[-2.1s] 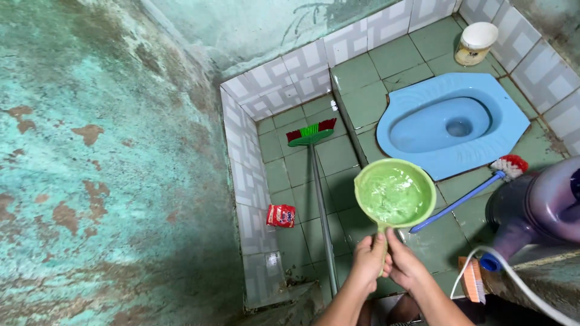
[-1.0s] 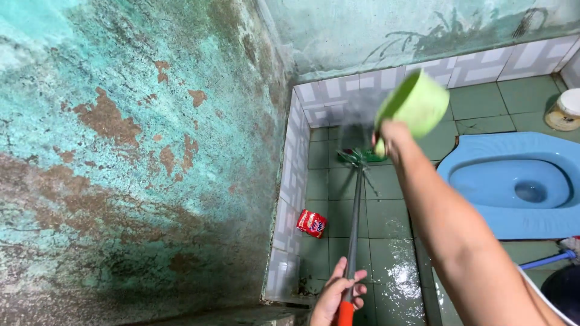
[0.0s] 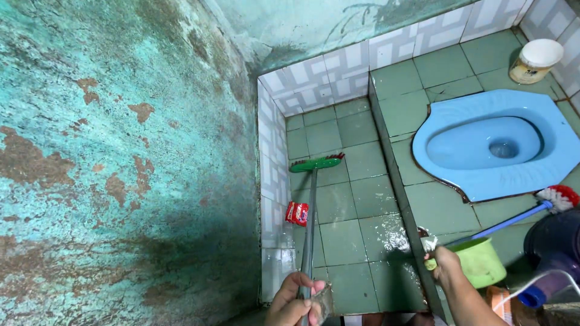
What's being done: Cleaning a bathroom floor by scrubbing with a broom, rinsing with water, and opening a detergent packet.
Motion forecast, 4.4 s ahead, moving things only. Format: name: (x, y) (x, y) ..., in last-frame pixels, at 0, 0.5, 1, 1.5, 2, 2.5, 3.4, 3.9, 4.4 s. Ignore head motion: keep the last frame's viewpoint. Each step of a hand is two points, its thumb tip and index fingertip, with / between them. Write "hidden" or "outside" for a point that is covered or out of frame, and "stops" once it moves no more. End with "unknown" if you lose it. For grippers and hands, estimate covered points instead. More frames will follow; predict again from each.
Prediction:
green plastic water dipper: (473, 262) (420, 123) (546, 184) (501, 266) (502, 259) (492, 264) (485, 264) stops
broom with red and green bristles: (310, 222) (321, 203) (360, 209) (368, 206) (371, 212) (369, 213) (367, 213) (362, 210) (371, 190)
orange hand scrub brush: (499, 303) (499, 303) (499, 303) (499, 303) (499, 303) (499, 303) (500, 313) (502, 307) (508, 323)
left hand: (310, 305)/(310, 287) (328, 287)/(328, 273) (341, 274)/(337, 262) (374, 264)/(366, 254) (385, 264)/(357, 237) (384, 270)/(385, 271) (382, 273)/(382, 276) (379, 290)/(377, 290) (390, 304)/(381, 298)
right hand: (432, 249)/(430, 247) (388, 169)/(384, 174) (494, 222)/(485, 222) (469, 280)/(460, 281) (473, 274)/(464, 275) (462, 282)/(475, 284) (485, 318)/outside (478, 311)/(508, 324) (486, 316)/outside

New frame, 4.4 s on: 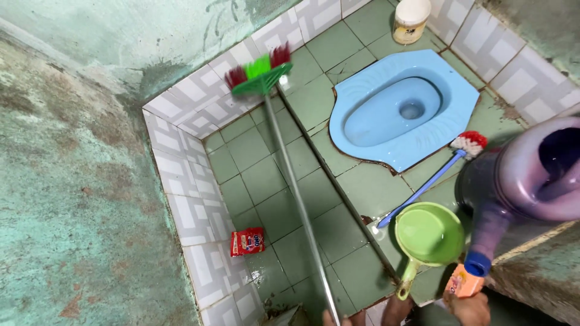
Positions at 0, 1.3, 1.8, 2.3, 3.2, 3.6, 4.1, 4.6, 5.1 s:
broom with red and green bristles: (297, 195) (375, 94) stops
orange hand scrub brush: (465, 283) (433, 255) (418, 229) (384, 244) (335, 167) (314, 100) (309, 123) (307, 136) (304, 134)
red OMO detergent packet: (247, 241) (247, 241) (247, 241) (247, 241) (247, 241) (247, 241) (237, 227) (239, 183) (247, 128)
left hand: (356, 310)/(346, 306) outside unknown
right hand: (446, 280)/(475, 293) (424, 266)/(434, 256) (412, 235)/(428, 226) (387, 248)/(390, 243) (331, 161)/(338, 161) (316, 115)/(327, 101) (315, 138)/(322, 115) (312, 147)/(319, 127) (306, 144)/(319, 129)

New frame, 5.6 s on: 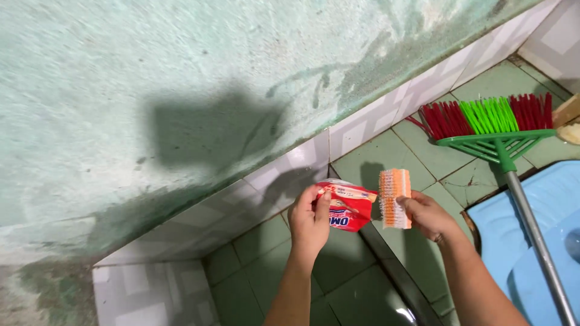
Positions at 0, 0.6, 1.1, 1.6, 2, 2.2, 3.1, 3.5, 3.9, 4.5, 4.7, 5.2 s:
orange hand scrub brush: (395, 198) (399, 214) (399, 214) (401, 194) (348, 233) (343, 240) (337, 260) (334, 262) (334, 263) (333, 266) (332, 266) (328, 265)
red OMO detergent packet: (345, 206) (333, 200) (325, 195) (317, 201) (312, 204) (303, 198) (312, 200) (309, 201) (310, 205) (310, 206) (313, 207) (304, 203)
left hand: (326, 196)/(324, 192) (305, 210)/(300, 204) (283, 198)/(320, 211) (281, 206)/(301, 197) (278, 218)/(275, 200) (277, 219)/(264, 198) (301, 234)/(280, 209) (300, 235)/(278, 209) (303, 243)/(283, 213) (303, 248)/(284, 217) (305, 249)/(287, 217) (294, 246)/(271, 215)
right hand: (394, 199)/(392, 200) (323, 213)/(321, 220) (322, 205)/(318, 207) (388, 205)/(423, 192) (352, 216)/(353, 218) (344, 227)/(338, 227) (323, 241)/(338, 228) (323, 245)/(336, 231) (326, 246)/(337, 234) (324, 248)/(334, 236) (323, 248)/(332, 236) (321, 251)/(330, 237)

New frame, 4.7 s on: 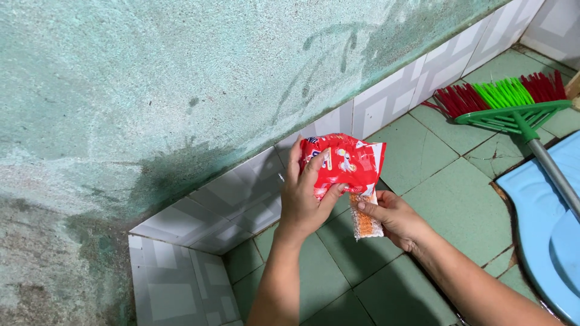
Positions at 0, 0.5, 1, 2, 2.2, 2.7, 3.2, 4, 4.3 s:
orange hand scrub brush: (366, 216) (362, 215) (362, 215) (430, 196) (440, 203) stops
red OMO detergent packet: (342, 165) (332, 160) (334, 160) (360, 169) (376, 168) (421, 168) (430, 169) (437, 168) (439, 168)
left hand: (342, 183)/(324, 149) (330, 180)/(308, 146) (332, 181)/(313, 147) (335, 168)/(317, 150) (361, 170)/(340, 149) (431, 177)/(403, 147) (439, 185)/(422, 147) (403, 184)/(402, 155) (438, 199)/(428, 174)
right hand: (354, 205)/(361, 200) (352, 208)/(359, 201) (352, 211)/(357, 202) (426, 187)/(441, 187) (446, 164)/(446, 150) (433, 193)/(434, 152) (436, 193)/(446, 163) (447, 185)/(458, 167) (447, 184)/(459, 164)

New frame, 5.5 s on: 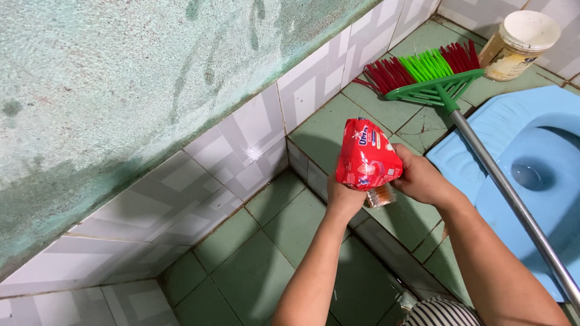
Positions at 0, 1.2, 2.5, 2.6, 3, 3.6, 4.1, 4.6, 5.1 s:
red OMO detergent packet: (366, 156) (368, 157) (363, 156) (366, 157) (365, 160) (363, 160) (364, 151) (355, 148) (359, 150)
left hand: (372, 177)/(360, 162) (373, 176)/(358, 158) (372, 182)/(364, 171) (371, 182)/(363, 172) (377, 183)/(370, 170) (385, 186)/(373, 167) (388, 187)/(372, 160) (372, 167)/(357, 150) (376, 176)/(361, 156)
right hand: (386, 180)/(380, 151) (383, 179)/(383, 154) (387, 181)/(385, 156) (390, 182)/(388, 156) (388, 182)/(387, 157) (385, 183)/(385, 157) (386, 175)/(384, 147) (383, 179)/(390, 129) (389, 174)/(392, 148)

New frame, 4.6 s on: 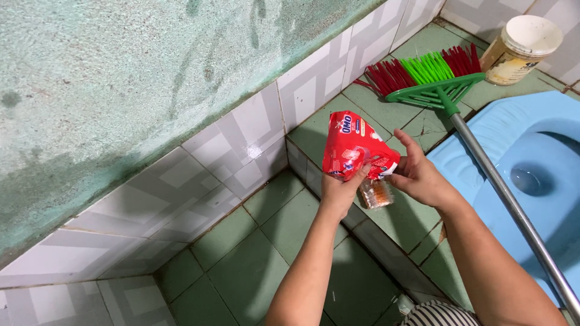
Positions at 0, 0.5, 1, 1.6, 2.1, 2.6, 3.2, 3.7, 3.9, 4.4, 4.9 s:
red OMO detergent packet: (356, 149) (360, 151) (358, 154) (363, 156) (352, 149) (350, 150) (347, 148) (365, 153) stops
left hand: (373, 168)/(358, 152) (377, 177)/(362, 157) (374, 179)/(360, 161) (378, 180)/(364, 161) (374, 171)/(358, 155) (370, 173)/(359, 156) (367, 168)/(355, 156) (375, 176)/(365, 166) (374, 177)/(367, 167) (374, 179)/(367, 168) (377, 175)/(364, 164)
right hand: (384, 180)/(392, 130) (390, 175)/(393, 149) (386, 181)/(388, 154) (395, 177)/(397, 154) (391, 173)/(401, 138) (387, 175)/(394, 139) (380, 170)/(391, 142) (383, 171)/(386, 150) (383, 175)/(386, 156) (385, 173)/(389, 160) (385, 171)/(390, 160)

